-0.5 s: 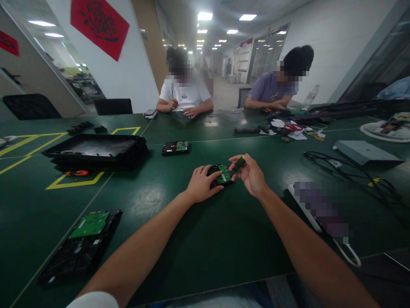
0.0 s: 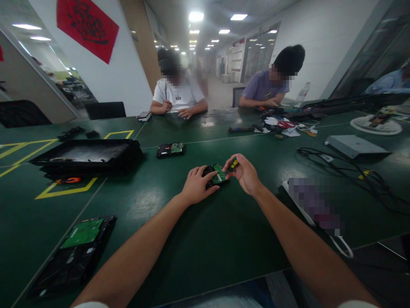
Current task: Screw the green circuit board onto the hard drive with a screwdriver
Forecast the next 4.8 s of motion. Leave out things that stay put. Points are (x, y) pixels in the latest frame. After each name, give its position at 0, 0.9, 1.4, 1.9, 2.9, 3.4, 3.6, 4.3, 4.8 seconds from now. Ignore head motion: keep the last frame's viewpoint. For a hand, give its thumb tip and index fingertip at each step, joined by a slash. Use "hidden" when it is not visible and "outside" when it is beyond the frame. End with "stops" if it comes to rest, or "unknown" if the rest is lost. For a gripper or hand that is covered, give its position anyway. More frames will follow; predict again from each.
yellow and black screwdriver: (233, 163) (235, 162) (232, 164) (232, 163) (229, 157) (225, 158) (227, 155) (220, 161) hidden
right hand: (238, 154)/(231, 161) (243, 151)/(229, 159) (237, 154)/(230, 160) (237, 153)/(227, 158) (225, 164)/(232, 146) (226, 151)/(224, 150) (224, 149)/(223, 151) (220, 156)/(220, 159) (215, 158)/(216, 155)

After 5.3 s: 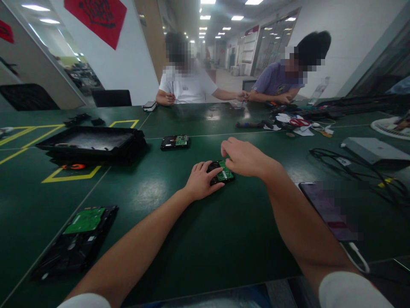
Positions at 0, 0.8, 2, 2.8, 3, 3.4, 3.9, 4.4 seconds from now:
right hand: (228, 157)/(225, 155) (234, 163)/(229, 161) (232, 161)/(232, 158) (238, 163)/(232, 161) (238, 162)/(233, 161) (237, 162)/(231, 160) (241, 163)/(234, 160) (238, 162)/(236, 161)

